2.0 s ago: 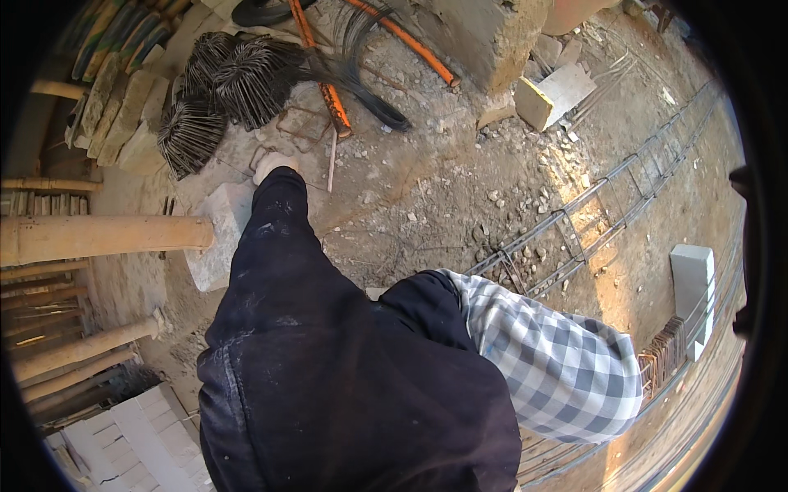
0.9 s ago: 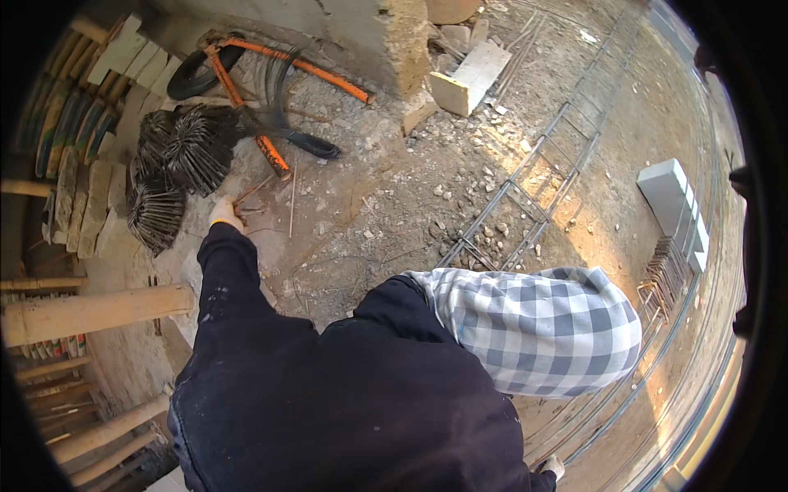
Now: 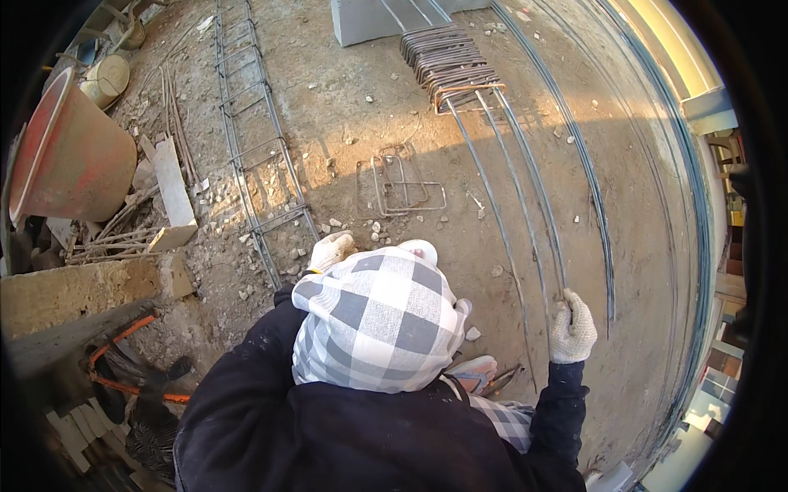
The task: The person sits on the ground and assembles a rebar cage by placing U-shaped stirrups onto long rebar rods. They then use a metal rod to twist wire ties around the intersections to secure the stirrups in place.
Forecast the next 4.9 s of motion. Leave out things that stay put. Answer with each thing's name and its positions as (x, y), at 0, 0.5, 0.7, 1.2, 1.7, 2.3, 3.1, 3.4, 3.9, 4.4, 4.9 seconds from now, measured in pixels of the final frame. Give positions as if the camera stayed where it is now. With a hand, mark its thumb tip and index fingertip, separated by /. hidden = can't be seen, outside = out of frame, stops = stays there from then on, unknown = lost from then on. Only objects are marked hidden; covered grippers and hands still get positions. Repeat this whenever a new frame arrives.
rusty rectangular rebar stirrup: (389, 176) (397, 174) (392, 173) (426, 222) (414, 233) (378, 254) (384, 249) (416, 231) (422, 233) (425, 230) (417, 248)
left hand: (348, 230)/(351, 226) (392, 157)/(373, 149) (394, 154)/(386, 147) (400, 208)/(395, 202) (428, 129)/(405, 141) (425, 105)/(416, 91) (430, 134)/(422, 130) (387, 200)/(400, 200) (382, 220)/(384, 194) (395, 237)/(393, 185) (387, 229)/(390, 213)
right hand: (560, 303)/(565, 292) (430, 287)/(430, 275) (438, 287)/(439, 276) (440, 236)/(445, 235) (439, 235)/(437, 233) (393, 262)/(399, 254) (409, 266)/(414, 252) (442, 248)/(442, 240) (445, 248)/(447, 244) (444, 247)/(445, 243) (442, 258)/(441, 253)

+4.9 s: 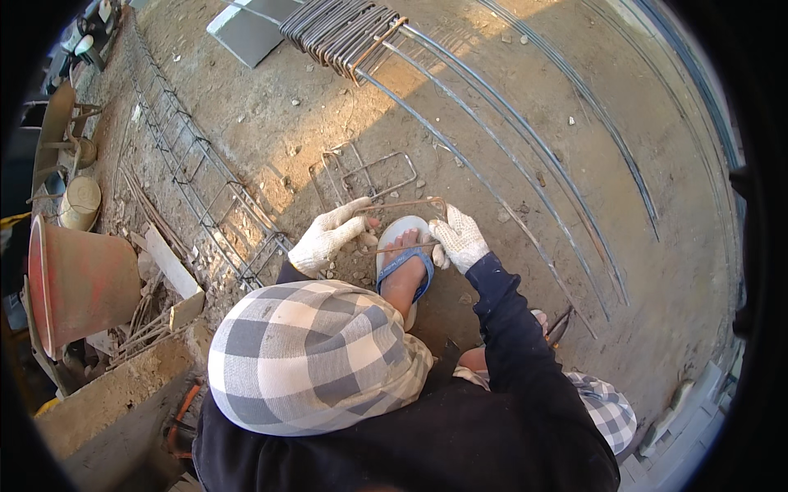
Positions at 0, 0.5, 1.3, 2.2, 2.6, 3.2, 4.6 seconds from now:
rusty rectangular rebar stirrup: (403, 225) (420, 214) (452, 250) (592, 283) (508, 154) (494, 149) (494, 149)
rectangular rebar stirrup: (382, 176) (382, 176) (382, 176) (382, 176) (382, 176) (377, 205) (590, 279)
left hand: (358, 221)/(360, 202) (375, 228)/(383, 222) (407, 232)/(420, 231) (311, 178)/(315, 180) (340, 196)/(335, 185) (362, 209)/(353, 204) (368, 193)/(370, 184)
right hand: (432, 225)/(432, 219) (452, 216)/(454, 193) (489, 293)/(482, 267) (588, 298)/(586, 304) (521, 168)/(524, 171) (441, 246)/(448, 216) (574, 303)/(579, 301)

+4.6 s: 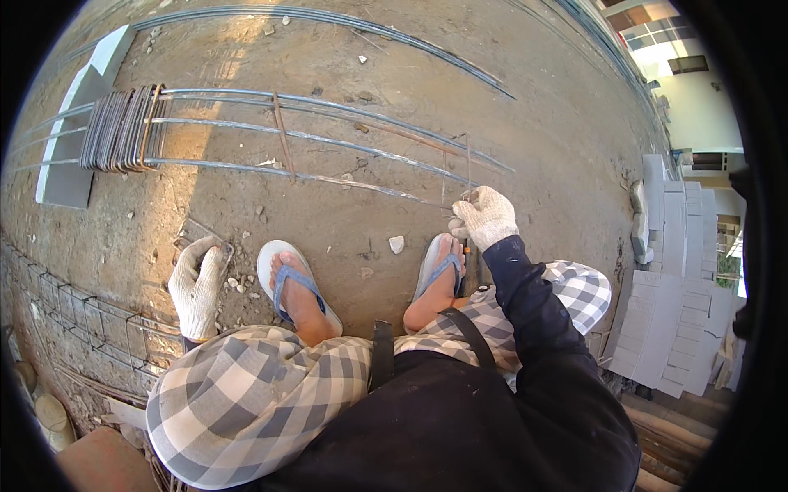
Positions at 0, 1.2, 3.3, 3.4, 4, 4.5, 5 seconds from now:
rectangular rebar stirrup: (457, 176) (329, 136) stops
rectangular rebar stirrup: (204, 242) (340, 273) (342, 137) stops
rusty rectangular rebar stirrup: (191, 256) (191, 256) (220, 260) (231, 257) (533, 247) (484, 174) (366, 157)
left hand: (213, 253)/(212, 244) (313, 280)/(322, 257) (210, 272)/(213, 283) (215, 270)/(218, 280) (290, 280)/(294, 279) (236, 291)/(238, 291) (171, 252)/(164, 242)
right hand: (459, 205)/(463, 200) (375, 290)/(372, 273) (297, 270)/(303, 247) (287, 276)/(298, 249) (562, 241)/(553, 236) (504, 169)/(501, 166) (361, 101)/(349, 81)

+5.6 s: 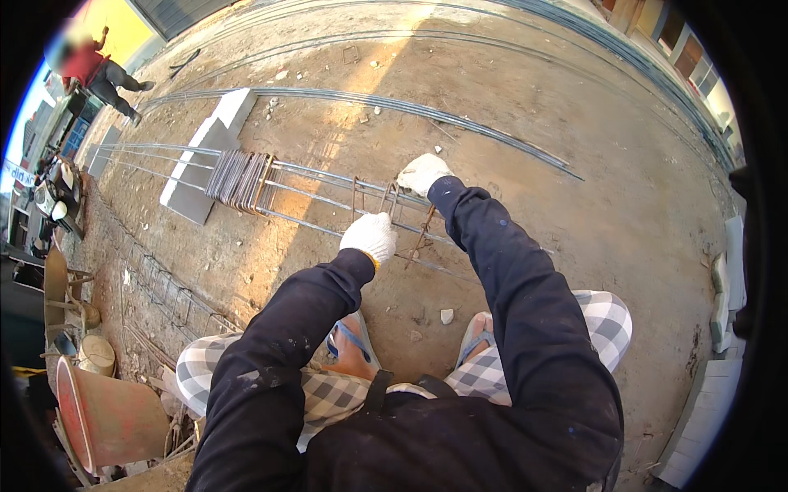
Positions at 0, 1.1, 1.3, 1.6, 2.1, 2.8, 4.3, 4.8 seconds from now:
rusty rectangular rebar stirrup: (358, 200) (358, 200) (358, 200) (356, 201) (357, 212) (366, 217) (367, 222) (366, 213)
left hand: (394, 233)/(382, 230) (389, 235)/(377, 235) (391, 234)/(378, 235) (375, 207)/(356, 210) (351, 214)/(339, 210) (350, 211)/(343, 204) (355, 218)/(346, 211) (354, 214)/(347, 210)
right hand: (399, 183)/(403, 179) (416, 181)/(410, 182) (416, 203)/(412, 202) (385, 163)/(385, 168) (342, 171)/(357, 174) (358, 162)/(361, 166) (376, 191)/(378, 193) (387, 193)/(380, 189)

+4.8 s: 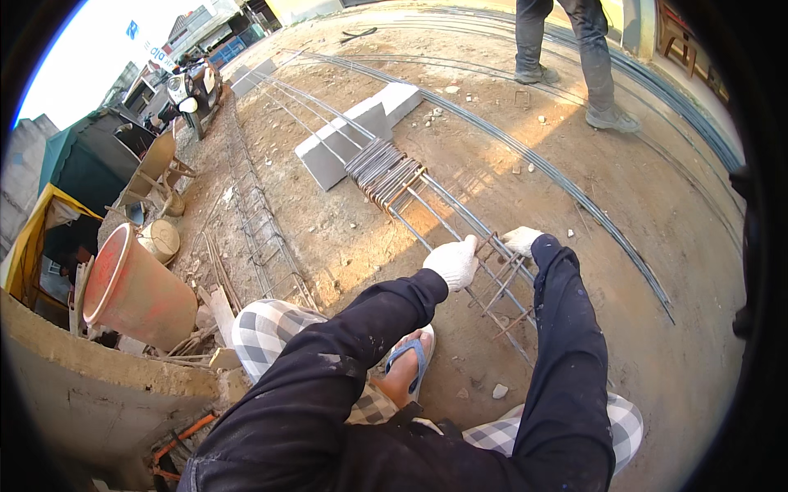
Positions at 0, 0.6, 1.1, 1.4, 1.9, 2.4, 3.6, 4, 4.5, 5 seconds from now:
rusty rectangular rebar stirrup: (483, 262) (497, 232) stops
rusty rectangular rebar stirrup: (517, 320) (517, 320) (517, 320) (517, 320) (517, 320) (517, 320) (517, 320) (517, 320) (517, 320) (534, 246)
short thin pale stick: hidden hidden hidden hidden hidden (268, 489) (567, 318) (570, 345) (532, 323) (551, 345)
left hand: (474, 259)/(469, 251) (505, 362)/(576, 319) (493, 346)/(564, 316) (493, 318)/(557, 287) (307, 270)/(305, 245) outside (582, 297)/(589, 285) (518, 312)/(505, 313) (496, 271)/(497, 279) (495, 262)/(498, 270)
right hand: (505, 251)/(501, 244) (606, 488)/(640, 437) outside outside (570, 481)/(562, 475) (548, 369)/(550, 375) (598, 319)/(596, 288) (581, 346)/(582, 348) (557, 349)/(560, 344) (552, 342)/(558, 335)

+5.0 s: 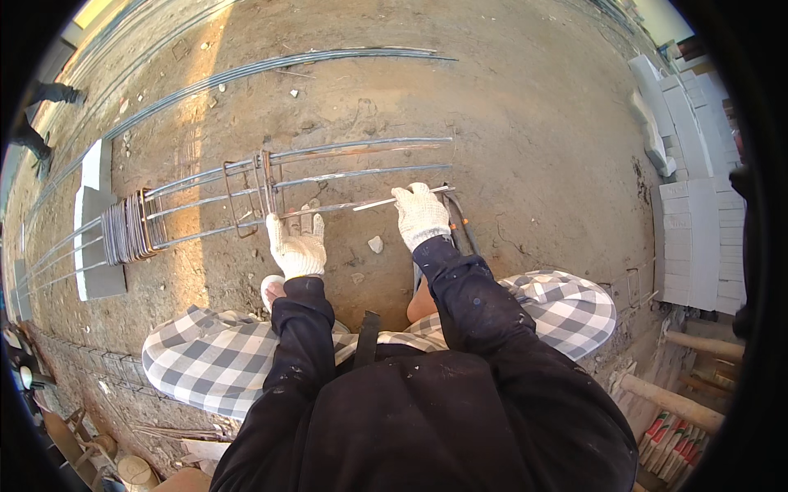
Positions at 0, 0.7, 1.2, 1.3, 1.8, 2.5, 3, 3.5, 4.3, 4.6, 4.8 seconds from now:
rusty rectangular rebar stirrup: (273, 183) (301, 179) (352, 172) (350, 174) (351, 171) (363, 170) (367, 170) (367, 179) stops
short thin pale stick: (401, 198) (407, 195) (409, 197) (410, 198) (410, 198) (411, 139) (414, 111) (456, 113) (456, 94) (459, 104) (463, 108)
left hand: (268, 216)/(281, 212) (301, 211)/(308, 211) (352, 210)/(359, 207) (351, 209)/(356, 205) (350, 205)/(355, 199) (349, 202)/(352, 193) (348, 201)/(352, 194) (335, 212)/(333, 216) (370, 199)/(333, 143) (378, 194)/(335, 123) (372, 208)/(336, 129)
right hand: (399, 205)/(397, 193) (405, 201)/(405, 189) (405, 204)/(405, 193) (405, 206)/(406, 197) (405, 207)/(405, 196) (405, 145)/(405, 136) (424, 114)/(424, 110) (459, 121)/(457, 126) (442, 112)/(443, 117) (445, 125)/(446, 126) (463, 117)/(458, 126)

